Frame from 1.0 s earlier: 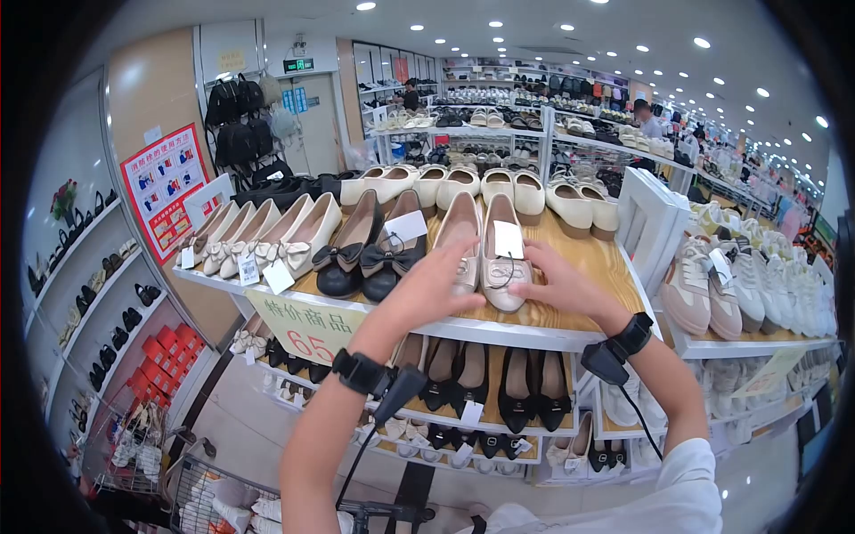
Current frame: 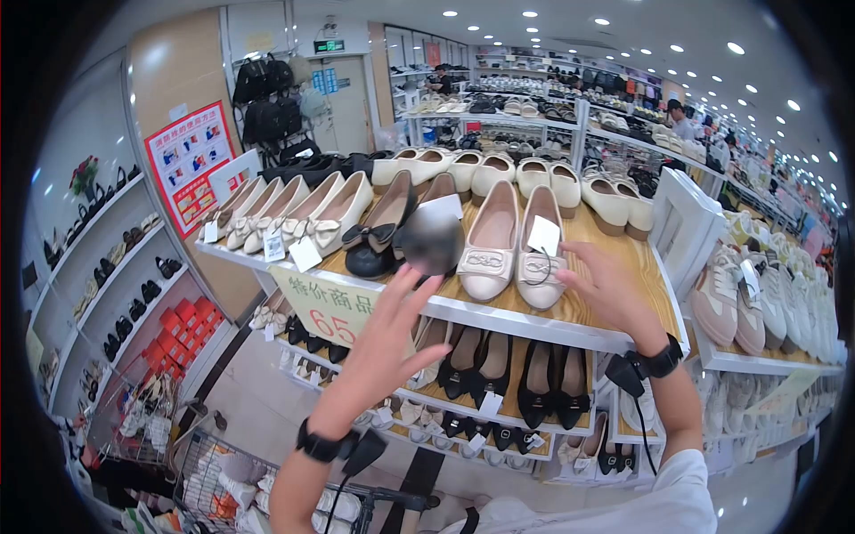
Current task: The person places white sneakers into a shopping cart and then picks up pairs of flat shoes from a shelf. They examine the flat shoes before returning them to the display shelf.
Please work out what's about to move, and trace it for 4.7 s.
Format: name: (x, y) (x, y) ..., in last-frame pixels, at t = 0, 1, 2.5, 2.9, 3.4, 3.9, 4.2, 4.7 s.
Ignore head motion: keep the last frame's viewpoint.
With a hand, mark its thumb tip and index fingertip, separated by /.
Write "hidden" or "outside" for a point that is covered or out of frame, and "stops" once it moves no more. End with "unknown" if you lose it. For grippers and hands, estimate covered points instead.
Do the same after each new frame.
cream flat shoe with square buckle: hidden outside hidden hidden outside outside outside (279, 496)
cream flat shoe with square buckle and tag: hidden outside outside outside outside outside (322, 516) (421, 418)
left hand: (440, 351)/(434, 277) outside outside outside outside outside outside outside/(306, 527)
right hand: (558, 280)/(566, 254) outside outside outside outside outside outside/(347, 532) (448, 505)/(439, 479)

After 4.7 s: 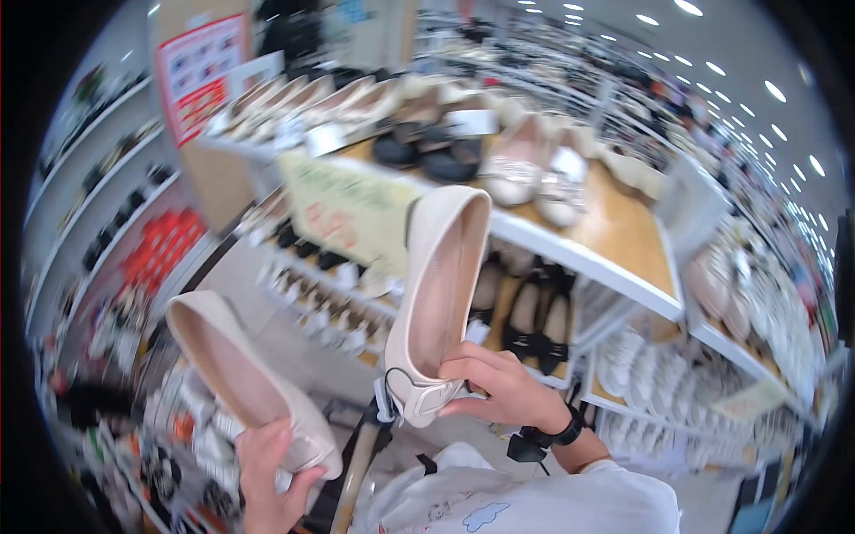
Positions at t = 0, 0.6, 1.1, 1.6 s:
cream flat shoe with square buckle: (254, 387) (675, 202) (646, 205) (645, 204)
cream flat shoe with square buckle and tag: (436, 302) (685, 223) (659, 224) (660, 223)
left hand: (320, 471)/(282, 427) (651, 262)/(695, 205) (626, 236)/(648, 198) (630, 232)/(648, 200)
right hand: (446, 413)/(443, 377) (698, 283)/(700, 247) (672, 264)/(667, 233) (673, 258)/(669, 234)

